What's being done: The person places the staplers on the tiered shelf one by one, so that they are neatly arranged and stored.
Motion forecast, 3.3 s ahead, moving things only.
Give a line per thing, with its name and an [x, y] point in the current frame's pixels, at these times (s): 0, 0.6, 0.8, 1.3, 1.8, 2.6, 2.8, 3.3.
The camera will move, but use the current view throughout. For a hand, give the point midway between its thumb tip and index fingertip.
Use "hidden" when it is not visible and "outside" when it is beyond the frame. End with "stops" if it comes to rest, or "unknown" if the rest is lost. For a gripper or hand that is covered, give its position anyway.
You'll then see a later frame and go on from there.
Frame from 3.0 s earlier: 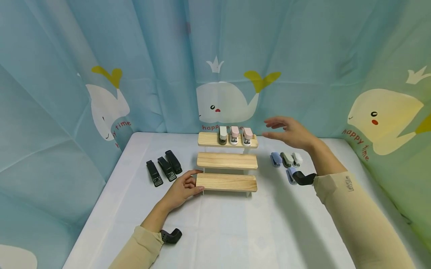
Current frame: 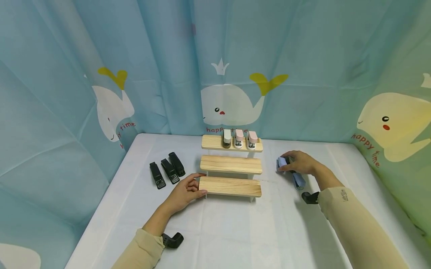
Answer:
blue mini stapler: [281, 164] [282, 160] [283, 159] [281, 152] [278, 139] [264, 124] [259, 123] [249, 120]
right hand: [288, 163] [288, 160] [288, 159] [287, 153] [283, 139] [269, 125] [265, 124] [255, 121]

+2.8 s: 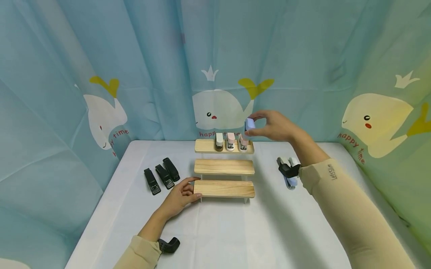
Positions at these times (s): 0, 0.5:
blue mini stapler: [249, 125] [239, 123]
right hand: [255, 126] [245, 124]

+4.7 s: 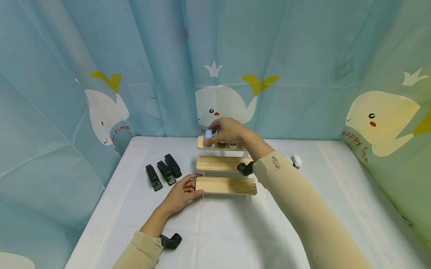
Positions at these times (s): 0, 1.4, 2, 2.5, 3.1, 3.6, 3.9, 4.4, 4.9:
right hand: [214, 137] [248, 124] [268, 132] [281, 147] [297, 165] [300, 173] stops

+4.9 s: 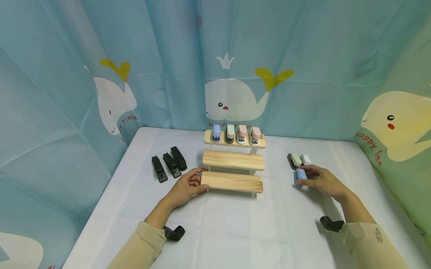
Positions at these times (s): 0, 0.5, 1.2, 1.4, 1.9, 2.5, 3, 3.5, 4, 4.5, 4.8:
blue mini stapler: [300, 176] [302, 170] [291, 162] [285, 161] [274, 159] [263, 158] [256, 159] [248, 160] [232, 159] [222, 156] [220, 156]
right hand: [306, 175] [309, 170] [296, 162] [290, 161] [278, 160] [268, 158] [261, 159] [252, 160] [237, 160] [227, 156] [224, 155]

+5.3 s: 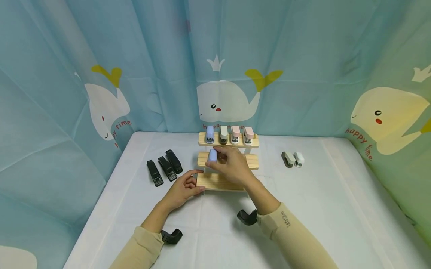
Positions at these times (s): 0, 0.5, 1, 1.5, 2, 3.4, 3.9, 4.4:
right hand: [218, 155] [218, 155] [218, 155] [219, 155] [231, 158] [291, 148] [295, 155] [294, 158]

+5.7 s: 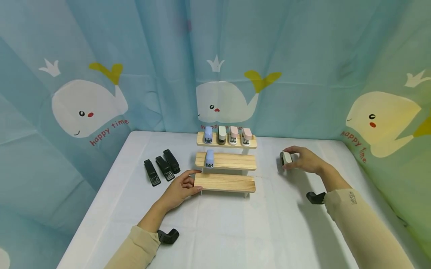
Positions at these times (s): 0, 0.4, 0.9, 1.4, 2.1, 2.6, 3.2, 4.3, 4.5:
pale green mini stapler: [286, 158] [286, 158] [284, 157] [277, 157] [266, 158] [255, 160] [241, 161] [228, 160] [227, 160]
right hand: [291, 159] [291, 159] [289, 158] [283, 158] [271, 160] [260, 160] [246, 161] [232, 159] [231, 159]

